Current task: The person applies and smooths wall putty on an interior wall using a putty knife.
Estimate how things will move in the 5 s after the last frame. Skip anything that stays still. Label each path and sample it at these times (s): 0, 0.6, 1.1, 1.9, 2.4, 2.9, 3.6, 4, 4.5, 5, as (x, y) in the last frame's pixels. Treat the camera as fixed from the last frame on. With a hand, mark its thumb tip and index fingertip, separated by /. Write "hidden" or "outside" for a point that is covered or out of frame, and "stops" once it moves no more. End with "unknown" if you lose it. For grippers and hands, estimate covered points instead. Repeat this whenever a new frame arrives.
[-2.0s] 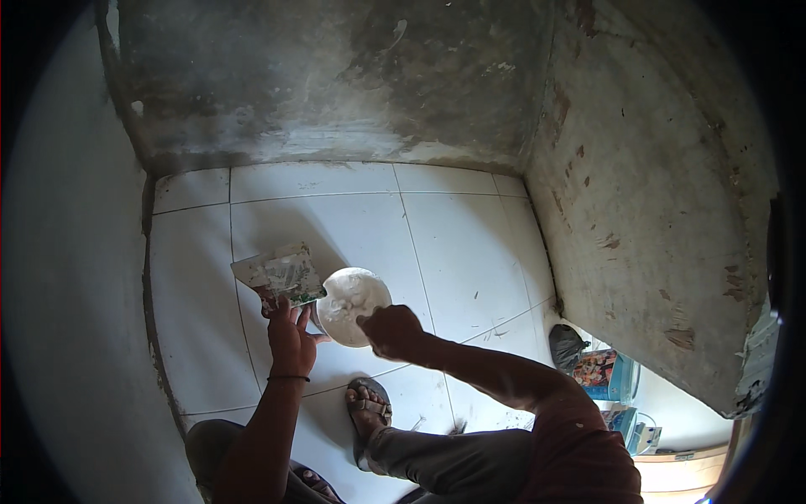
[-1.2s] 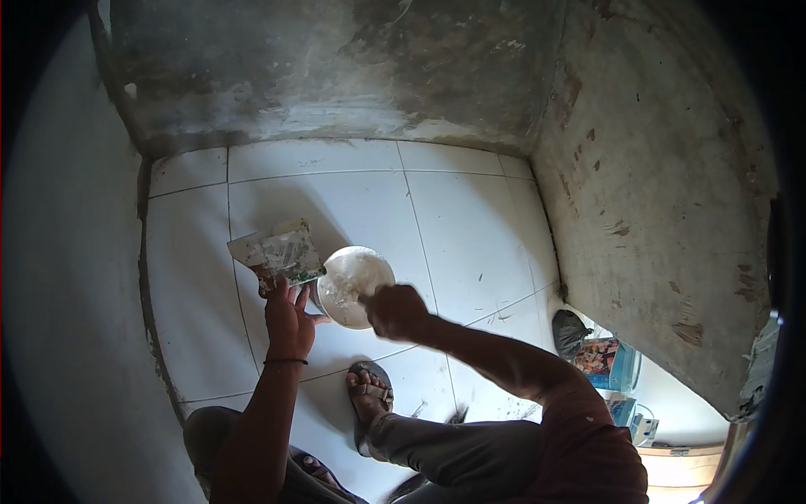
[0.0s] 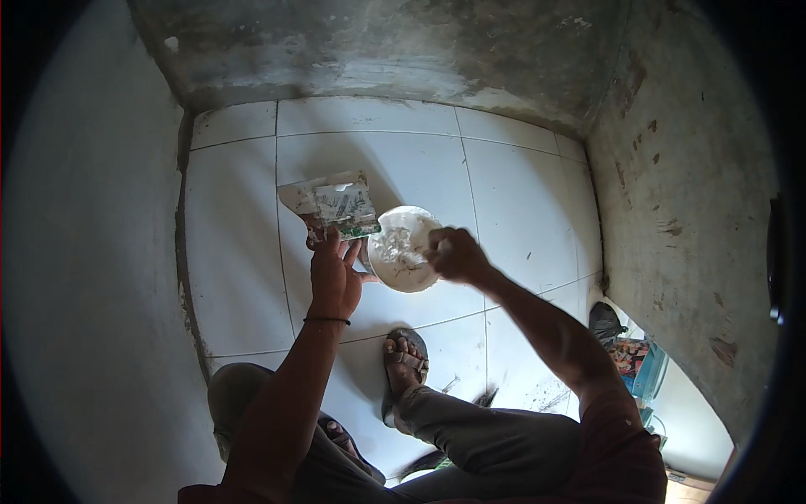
narrow putty knife: (423, 256) (437, 280) (448, 308) (455, 319) (432, 301) (450, 323) (439, 302) (478, 313) (472, 320) (516, 305)
wide flat putty-stained scraper: (331, 207) (317, 188) (336, 195) (340, 199) (356, 198) (384, 205) (388, 208) (381, 205) (382, 206) (317, 163)
left hand: (332, 229)/(335, 222) (303, 209)/(306, 196) (322, 213)/(326, 202) (326, 218)/(334, 208) (339, 222)/(348, 212) (371, 230)/(378, 233) (377, 233)/(378, 241) (371, 233)/(370, 226) (371, 232)/(369, 225) (309, 195)/(314, 180)
right hand: (426, 253)/(435, 252) (444, 304)/(448, 291) (458, 328)/(457, 316) (466, 341)/(465, 331) (445, 312)/(434, 322) (465, 333)/(454, 344) (440, 315)/(444, 316) (477, 328)/(478, 335) (476, 324)/(471, 339) (517, 308)/(512, 318)

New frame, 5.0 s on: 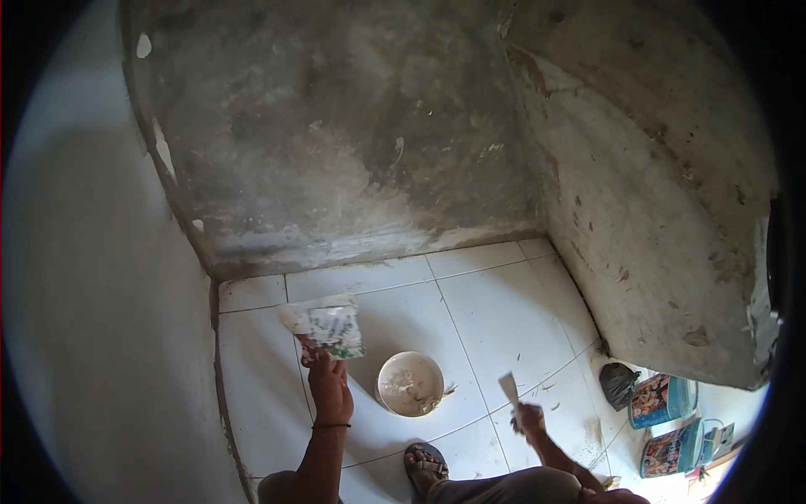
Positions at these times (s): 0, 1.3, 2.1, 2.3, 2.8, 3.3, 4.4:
narrow putty knife: (515, 401) (455, 165) (474, 211) (434, 228) (474, 235) (501, 248) (545, 189)
wide flat putty-stained scraper: (324, 328) (225, 351) (255, 367) (273, 357) (245, 383) (227, 364) (254, 342)
left hand: (322, 351)/(324, 339) (224, 393)/(225, 369) (258, 393)/(250, 388) (276, 380)/(269, 377) (249, 409)/(241, 408) (230, 406)/(215, 393) (241, 384)/(222, 364)
right hand: (517, 403)/(514, 412) (448, 166)/(448, 168) (468, 209)/(461, 212) (428, 231)/(421, 235) (471, 236)/(466, 237) (501, 240)/(500, 246) (548, 202)/(547, 203)

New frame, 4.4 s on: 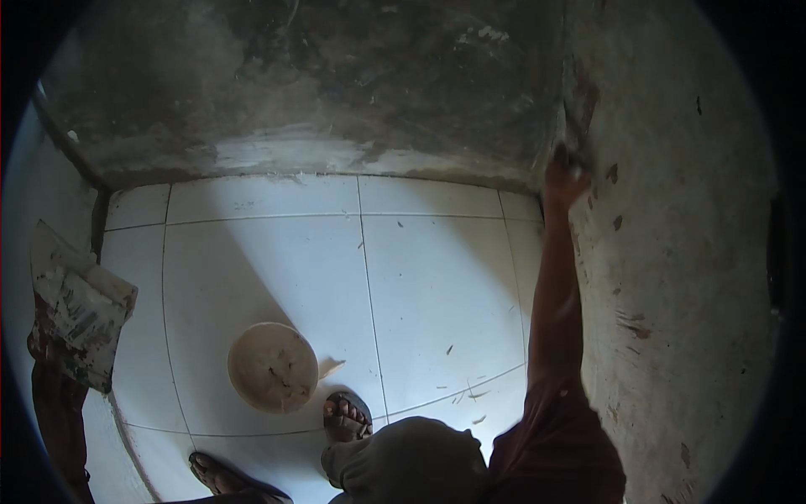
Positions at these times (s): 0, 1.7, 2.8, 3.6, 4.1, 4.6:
narrow putty knife: (563, 136) (629, 79) hidden hidden hidden hidden
wide flat putty-stained scraper: (78, 306) (65, 247) (63, 238) (76, 225) (69, 233) (77, 226)
left hand: (58, 371)/(52, 336) (44, 287)/(62, 257) (47, 280)/(65, 257) (62, 264)/(76, 247) (57, 271)/(71, 249) (64, 266)/(78, 251)
right hand: (561, 157)/(558, 156) (616, 72)/(616, 79) outside unknown

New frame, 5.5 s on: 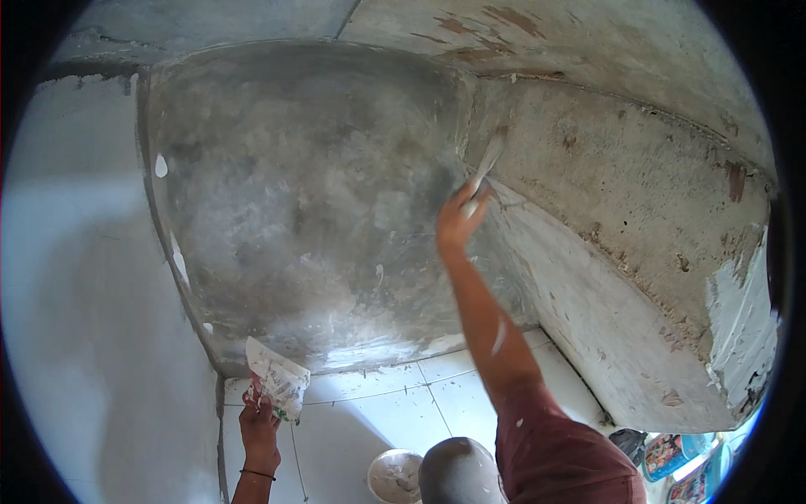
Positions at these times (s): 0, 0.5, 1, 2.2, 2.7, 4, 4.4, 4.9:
narrow putty knife: (482, 171) (495, 132) (457, 62) (539, 81) (470, 81) hidden hidden hidden
wide flat putty-stained scraper: (276, 379) (282, 377) (271, 379) (290, 382) (273, 384) (255, 408) outside (275, 409)
left hand: (265, 398)/(268, 390) (273, 395)/(274, 387) (263, 398)/(266, 391) (281, 397)/(284, 392) (267, 399)/(268, 389) (239, 381)/(235, 370) unknown
right hand: (473, 166)/(467, 174) (493, 134)/(488, 140) (474, 60)/(477, 54) (563, 86)/(561, 87) (494, 84)/(486, 88) unknown

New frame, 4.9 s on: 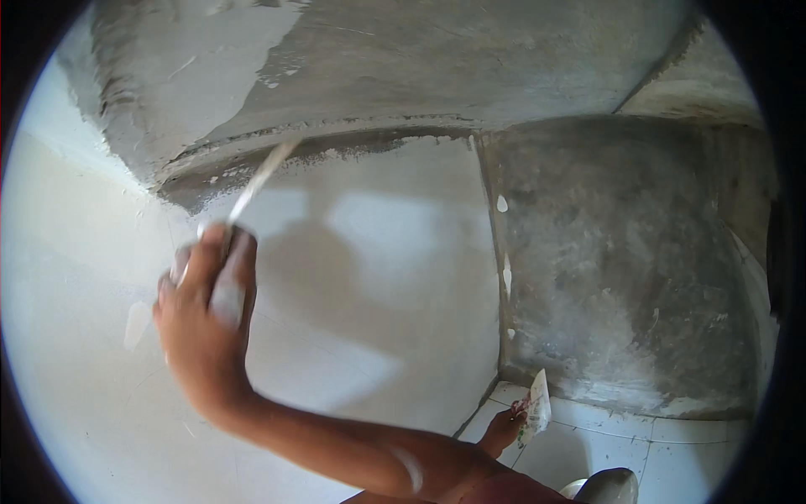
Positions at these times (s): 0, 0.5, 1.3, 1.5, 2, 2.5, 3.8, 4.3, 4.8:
narrow putty knife: (234, 214) (353, 154) (424, 135) (424, 131) (443, 130) (476, 135) (527, 168) (495, 160) (491, 157)
wide flat putty-stained scraper: (535, 407) (528, 409) (519, 428) (517, 432) (511, 444) (516, 421) (524, 427) (526, 420) (527, 419)
left hand: (520, 415)/(516, 419) (527, 423)/(523, 421) (518, 428)/(515, 427) (517, 426)/(515, 425) (516, 426)/(515, 428) (503, 429)/(501, 428) (515, 430)/(511, 435) (517, 424)/(515, 428) (517, 424)/(517, 426)
right hand: (225, 209)/(215, 219) (340, 162)/(332, 170) (414, 141)/(405, 144) (405, 136)/(396, 139) (430, 132)/(422, 137) (465, 136)/(463, 138) (535, 165)/(539, 171) (493, 174)/(500, 170) (487, 172)/(494, 161)

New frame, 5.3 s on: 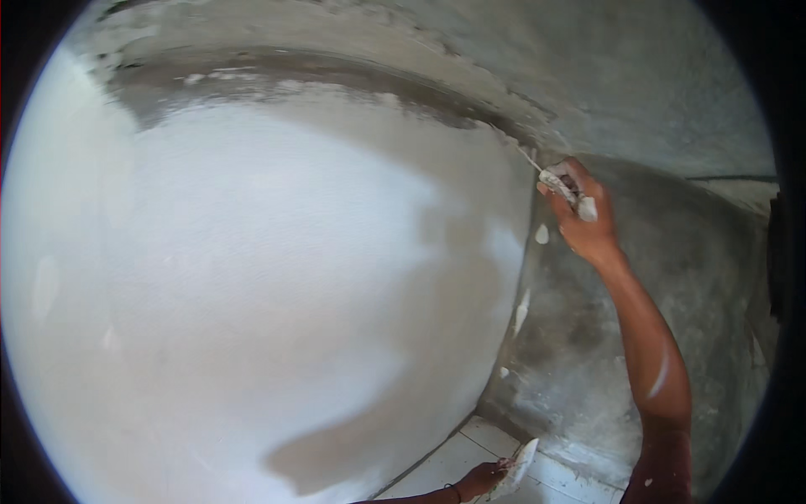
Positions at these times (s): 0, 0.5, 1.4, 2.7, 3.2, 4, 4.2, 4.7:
narrow putty knife: (542, 173) (471, 134) (98, 72) (550, 348) outside outside outside outside
wide flat putty-stained scraper: (518, 467) (542, 466) (544, 464) (517, 457) (468, 447) outside stops
left hand: (507, 470)/(514, 457) (528, 472)/(544, 460) (531, 471)/(541, 457) (496, 470)/(510, 451) (465, 451)/(461, 442) outside outside outside
right hand: (556, 190)/(556, 186) (508, 165)/(509, 140) (133, 52)/(142, 42) (568, 390)/(568, 373) outside outside outside outside

